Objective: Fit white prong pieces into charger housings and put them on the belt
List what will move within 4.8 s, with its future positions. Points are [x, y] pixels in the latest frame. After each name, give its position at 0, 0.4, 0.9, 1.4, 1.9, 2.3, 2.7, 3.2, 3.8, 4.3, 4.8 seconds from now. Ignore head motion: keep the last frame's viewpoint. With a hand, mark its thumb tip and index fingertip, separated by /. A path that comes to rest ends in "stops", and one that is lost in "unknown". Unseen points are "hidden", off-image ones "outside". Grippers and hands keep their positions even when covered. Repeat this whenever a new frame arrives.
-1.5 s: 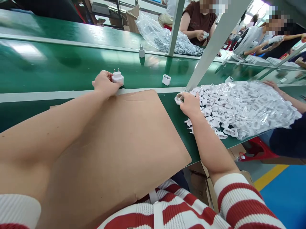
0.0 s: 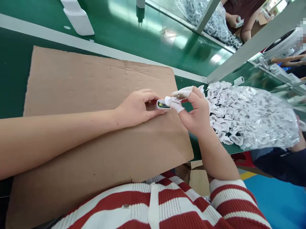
white charger housing: [163, 104] [156, 105] [154, 106] [157, 107] [120, 62] outside outside hidden hidden hidden hidden
white prong piece: [170, 101] [156, 101] [152, 103] [158, 105] [121, 55] outside outside hidden hidden hidden hidden
white prong piece: hidden hidden hidden hidden hidden hidden hidden hidden hidden [195, 79] [149, 114]
left hand: [166, 113]/[164, 105] [165, 110]/[163, 108] [165, 110]/[162, 109] [166, 111]/[169, 99] [149, 75]/[148, 72] [99, 26]/[90, 20] [105, 24]/outside [107, 29]/outside [110, 33]/[102, 2] [112, 38]/[113, 12] [117, 48]/[122, 40]
right hand: [173, 103]/[170, 96] [167, 104]/[162, 99] [169, 104]/[164, 100] [166, 105]/[167, 96] [170, 114]/[174, 94] [192, 125]/[200, 114] [198, 119]/[201, 114] [212, 89]/[217, 85] [220, 90]/[215, 85] [194, 87]/[195, 76] [153, 121]/[148, 120]

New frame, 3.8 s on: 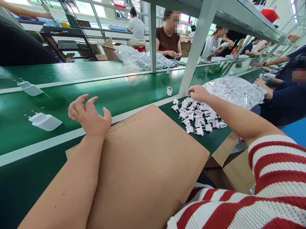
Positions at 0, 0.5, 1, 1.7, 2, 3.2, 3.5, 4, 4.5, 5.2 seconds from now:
white charger housing: [169, 92] [169, 92] [169, 92] [162, 96] [172, 117] [154, 139] [153, 141] [156, 134] [157, 134] [164, 151]
white prong piece: hidden [172, 101] [160, 142] [162, 124] [166, 114] [160, 132] [160, 131] [164, 133] [161, 136] [160, 156]
left hand: [108, 111]/[97, 99] [110, 113]/[106, 100] [114, 116]/[114, 109] [152, 100]/[151, 97] [158, 123]/[155, 118] [163, 136]/[162, 138] [163, 135]/[163, 137] [159, 134]/[162, 127] [162, 137]/[162, 127] [171, 147]/[176, 138]
right hand: [191, 96]/[187, 95] [175, 105]/[171, 99] [165, 145]/[162, 146] [163, 126]/[160, 122] [167, 112]/[166, 114] [162, 129]/[158, 130] [163, 130]/[158, 129] [165, 130]/[159, 124] [166, 135]/[160, 126] [169, 144]/[162, 146]

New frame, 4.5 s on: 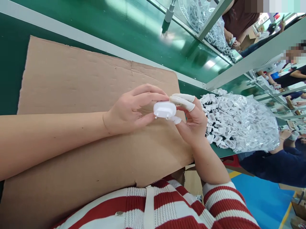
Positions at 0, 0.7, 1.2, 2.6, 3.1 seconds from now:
white charger housing: [164, 107] [154, 132] [149, 129] [147, 133] [147, 134]
white prong piece: [164, 113] [146, 134] [144, 132] [144, 135] [146, 140]
left hand: [163, 116]/[171, 104] [167, 134]/[177, 127] [172, 106]/[167, 124] [169, 111]/[168, 130] [166, 113]/[170, 134]
right hand: [169, 116]/[170, 100] [163, 128]/[154, 124] [159, 131]/[153, 121] [157, 136]/[152, 123] [158, 134]/[152, 122]

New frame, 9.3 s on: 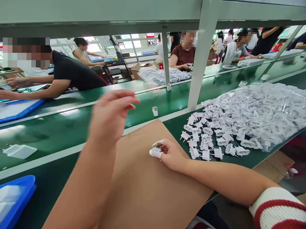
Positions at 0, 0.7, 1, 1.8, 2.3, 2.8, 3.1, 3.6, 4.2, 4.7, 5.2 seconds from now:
white charger housing: [155, 111] [148, 124] [155, 156] [149, 160] [146, 159] [145, 166] [143, 168] [145, 166] [147, 167] [149, 163] [146, 162]
white prong piece: [154, 152] [157, 144] [145, 153] [147, 159] [148, 159] [155, 164] [156, 165] [151, 160] [151, 157] [154, 158] [143, 161]
left hand: [144, 102]/[140, 99] [151, 127]/[149, 123] [159, 160]/[158, 152] [157, 160]/[158, 159] [152, 160]/[156, 153] [146, 158]/[159, 159] [140, 156]/[158, 155] [145, 157]/[160, 157] [147, 161]/[160, 163] [152, 166]/[157, 172] [150, 165]/[159, 157]
right hand: [149, 156]/[153, 148] [159, 142]/[159, 136] [158, 147]/[157, 140] [157, 152]/[151, 152] [155, 160]/[150, 150] [155, 167]/[144, 159] [156, 173]/[154, 146] [154, 171]/[156, 141] [156, 168]/[157, 140] [156, 170]/[155, 143] [154, 168]/[154, 142]

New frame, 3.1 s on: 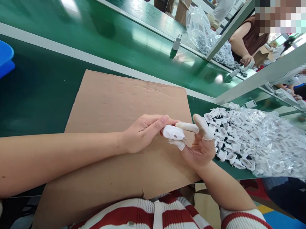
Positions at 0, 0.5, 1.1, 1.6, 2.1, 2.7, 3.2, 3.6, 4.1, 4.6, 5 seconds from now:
white charger housing: [171, 132] [175, 132] [177, 134] [177, 131] [185, 129] [182, 65] [190, 54] stops
white prong piece: [176, 135] [174, 127] [175, 124] [176, 126] [175, 125] [193, 58] [202, 44] stops
white charger housing: [251, 104] [251, 104] [251, 104] [251, 104] [251, 104] [251, 104] [251, 104] [251, 104] [251, 104] [242, 94] [291, 113]
white prong piece: hidden hidden hidden hidden hidden hidden [198, 115] [197, 116] [177, 123] [177, 126] [192, 111]
left hand: [172, 118]/[180, 127] [173, 122]/[180, 130] [169, 125]/[179, 136] [177, 135]/[176, 142] [172, 131]/[178, 128] [153, 64]/[148, 61] [161, 76]/[152, 56] [173, 105]/[168, 88] [195, 89]/[193, 82] [207, 92]/[203, 86] [190, 97]/[188, 90]
right hand: [171, 142]/[198, 118] [172, 140]/[202, 113] [176, 138]/[198, 113] [174, 139]/[197, 115] [173, 137]/[190, 113] [198, 125]/[194, 120] [198, 118]/[195, 113] [197, 109]/[194, 111] [183, 126]/[177, 123] [182, 128]/[178, 127] [193, 115]/[190, 109]

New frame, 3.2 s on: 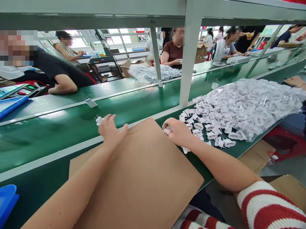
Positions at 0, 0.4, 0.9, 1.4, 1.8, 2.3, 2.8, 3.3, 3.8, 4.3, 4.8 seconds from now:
white charger housing: [160, 116] [160, 116] [160, 116] [174, 100] [158, 120] [138, 154] [138, 158] [132, 160] [136, 159] [141, 159] [138, 163]
white prong piece: [167, 130] [161, 134] [159, 147] [158, 149] [157, 133] [149, 146] [148, 151] [149, 149] [149, 156] [144, 163] [143, 155]
left hand: [126, 124]/[113, 116] [150, 134]/[141, 124] [157, 111]/[154, 107] [172, 104]/[166, 101] [154, 122]/[152, 117] [156, 156]/[153, 148] [155, 155]/[154, 153] [154, 154]/[153, 153] [145, 164]/[146, 149] [135, 164]/[146, 152] [139, 155]/[148, 154]
right hand: [169, 132]/[164, 130] [156, 130]/[157, 132] [164, 146]/[159, 146] [164, 148]/[160, 149] [160, 135]/[155, 132] [154, 144]/[148, 141] [153, 146]/[146, 149] [153, 148]/[146, 144] [151, 153]/[141, 149] [151, 160]/[144, 147] [148, 163]/[145, 142]

